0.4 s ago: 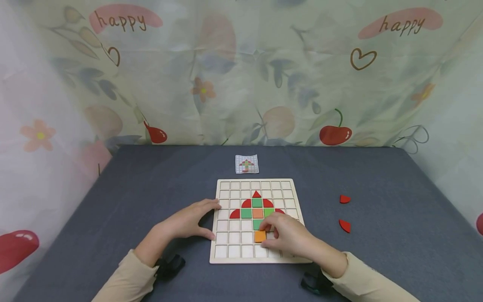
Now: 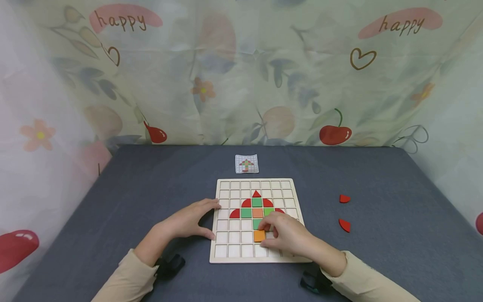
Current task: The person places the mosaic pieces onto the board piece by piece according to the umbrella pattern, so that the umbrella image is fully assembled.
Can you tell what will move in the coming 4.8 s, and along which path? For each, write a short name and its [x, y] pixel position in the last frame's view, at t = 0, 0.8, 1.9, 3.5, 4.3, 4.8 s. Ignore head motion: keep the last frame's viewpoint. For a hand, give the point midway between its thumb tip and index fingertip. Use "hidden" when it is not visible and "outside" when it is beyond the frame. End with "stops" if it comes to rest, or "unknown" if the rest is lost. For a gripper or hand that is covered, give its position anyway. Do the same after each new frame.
red quarter-circle mosaic tile: [345, 225] hidden [344, 225] [317, 214] [297, 215] [285, 226]
right hand: [259, 235] [286, 211] [337, 221] [312, 215] [295, 215] [282, 225]

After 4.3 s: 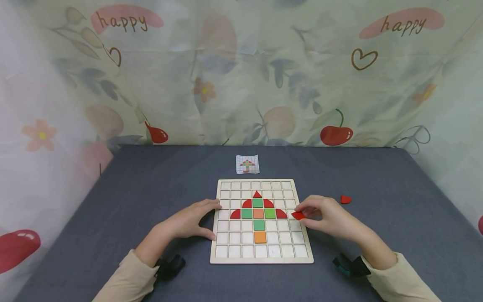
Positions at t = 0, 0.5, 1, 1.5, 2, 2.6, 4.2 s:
red quarter-circle mosaic tile: [298, 216] [285, 227] [271, 241] [264, 250] stops
right hand: [296, 216] [283, 226] [268, 240] [260, 248] [258, 249] [258, 249] [315, 193]

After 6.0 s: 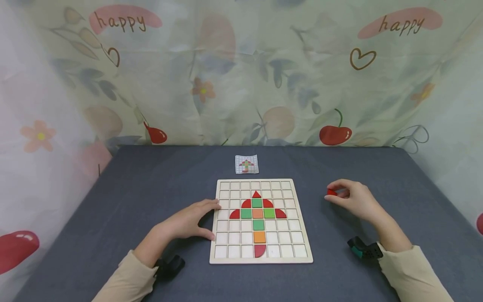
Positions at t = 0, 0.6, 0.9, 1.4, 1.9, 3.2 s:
red quarter-circle mosaic tile: [331, 193] [323, 192] [318, 193] [309, 197] [295, 202] [252, 241]
right hand: [323, 191] [314, 192] [313, 194] [304, 195] [294, 200] [252, 236]

